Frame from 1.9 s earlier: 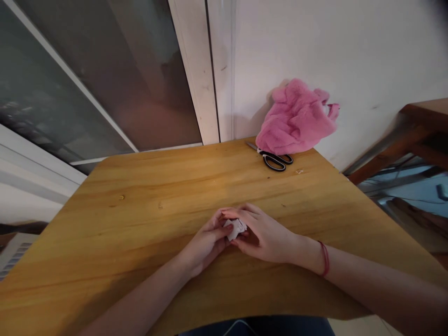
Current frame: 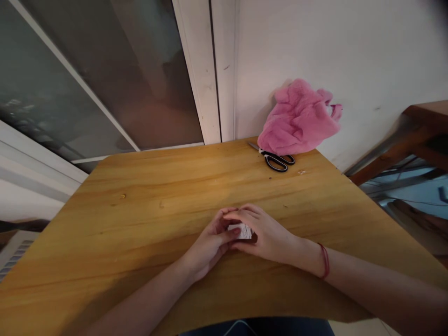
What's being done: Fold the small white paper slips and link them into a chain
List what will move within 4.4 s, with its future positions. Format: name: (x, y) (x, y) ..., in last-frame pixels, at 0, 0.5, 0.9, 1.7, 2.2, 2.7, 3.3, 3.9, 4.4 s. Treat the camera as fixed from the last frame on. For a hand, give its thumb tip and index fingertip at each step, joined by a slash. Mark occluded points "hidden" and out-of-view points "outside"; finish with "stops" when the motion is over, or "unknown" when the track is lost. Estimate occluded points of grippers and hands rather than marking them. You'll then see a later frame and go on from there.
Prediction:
stack of small white paper slips: (239, 231) (236, 225) (236, 222) (234, 222) (238, 217) (233, 221) (235, 223) stops
left hand: (241, 230)/(238, 212) (236, 226)/(235, 209) (234, 224)/(236, 210) (229, 218)/(235, 211) (227, 216)/(234, 210) (226, 219)/(234, 211) (224, 213)/(238, 211) stops
right hand: (234, 242)/(224, 224) (237, 233)/(227, 211) (239, 230)/(231, 212) (239, 227)/(233, 207) (245, 218)/(243, 201) (242, 220)/(239, 205) (240, 227)/(237, 209) (242, 224)/(241, 205) (238, 228)/(237, 207)

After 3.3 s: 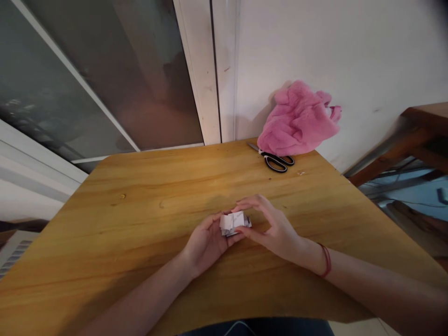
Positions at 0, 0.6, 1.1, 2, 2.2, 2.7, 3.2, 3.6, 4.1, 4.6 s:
left hand: (224, 214)/(238, 211) (227, 215)/(236, 211) (226, 213)/(239, 211) (232, 223)/(238, 210) (234, 224)/(238, 213) (227, 217)/(234, 208) (226, 212)/(238, 211) (224, 209)/(241, 211) (229, 217)/(235, 209) (227, 216)/(235, 210)
right hand: (239, 227)/(237, 209) (241, 224)/(241, 205) (237, 228)/(236, 207) (234, 236)/(230, 204) (235, 232)/(230, 205) (239, 224)/(236, 201) (242, 220)/(243, 205) (237, 225)/(238, 208) (244, 220)/(247, 203) (245, 218)/(248, 200)

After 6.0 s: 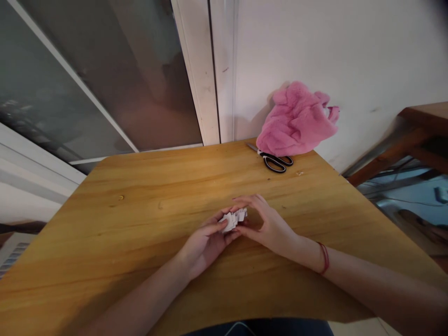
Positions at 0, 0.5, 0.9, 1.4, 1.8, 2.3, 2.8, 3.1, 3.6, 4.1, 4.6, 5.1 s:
left hand: (230, 220)/(237, 207) (229, 220)/(235, 207) (226, 217)/(232, 206) (225, 213)/(235, 212) (228, 218)/(237, 211) (227, 214)/(239, 211) (230, 221)/(236, 210) (228, 219)/(235, 208) (229, 220)/(238, 210) (231, 220)/(238, 207) (223, 215)/(228, 202) (225, 215)/(235, 208)
right hand: (237, 226)/(234, 207) (237, 224)/(234, 211) (241, 218)/(239, 208) (246, 212)/(246, 202) (242, 221)/(241, 206) (239, 224)/(238, 205) (237, 228)/(237, 196) (234, 234)/(231, 200) (238, 225)/(234, 200) (240, 224)/(234, 205) (245, 215)/(248, 187) (241, 224)/(249, 189)

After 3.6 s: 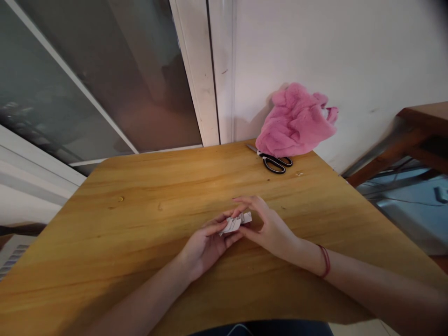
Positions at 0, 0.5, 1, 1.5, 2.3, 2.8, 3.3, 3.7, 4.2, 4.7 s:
left hand: (229, 221)/(238, 211) (231, 221)/(238, 208) (223, 216)/(228, 204) (225, 216)/(235, 209) (231, 222)/(234, 213) (222, 216)/(228, 207) (224, 213)/(237, 212) (223, 216)/(229, 207) (224, 214)/(235, 210) (225, 218)/(230, 209)
right hand: (238, 226)/(234, 201) (239, 225)/(233, 206) (245, 217)/(247, 188) (241, 225)/(249, 190) (237, 228)/(233, 204) (243, 217)/(242, 203) (239, 225)/(240, 202) (244, 219)/(247, 197) (239, 222)/(242, 198) (248, 214)/(248, 198)

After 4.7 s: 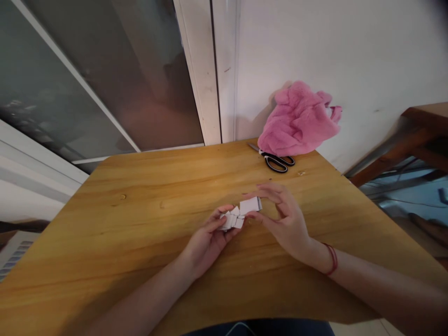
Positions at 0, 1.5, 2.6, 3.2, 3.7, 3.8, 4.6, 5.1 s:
stack of small white paper slips: (239, 215) (233, 219) (238, 225) (236, 223) (235, 221) (234, 221) (236, 223) (239, 224)
left hand: (227, 216)/(232, 207) (229, 216)/(235, 208) (234, 219)/(235, 208) (235, 220)/(236, 209) (233, 220)/(236, 208) (233, 219)/(236, 208) (235, 221)/(237, 209) (238, 223)/(239, 209)
right hand: (249, 213)/(250, 197) (236, 234)/(235, 202) (235, 234)/(231, 214) (236, 237)/(229, 211) (242, 230)/(231, 209) (241, 231)/(233, 206) (234, 239)/(230, 212) (235, 236)/(230, 215)

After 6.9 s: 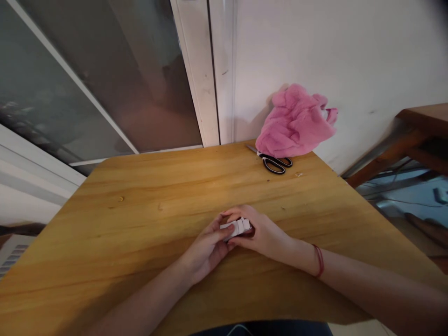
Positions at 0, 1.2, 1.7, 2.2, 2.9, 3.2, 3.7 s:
stack of small white paper slips: (236, 228) (236, 224) (233, 223) (233, 218) (236, 212) (238, 210) (233, 220)
left hand: (236, 226)/(237, 212) (235, 226)/(237, 214) (230, 222)/(233, 212) (224, 218)/(230, 210) (226, 219)/(229, 209) (225, 216)/(232, 211) (223, 213)/(234, 211)
right hand: (231, 241)/(226, 217) (234, 234)/(227, 219) (236, 230)/(231, 215) (240, 220)/(236, 207) (245, 211)/(243, 199) (249, 208)/(247, 196) (240, 223)/(235, 208)

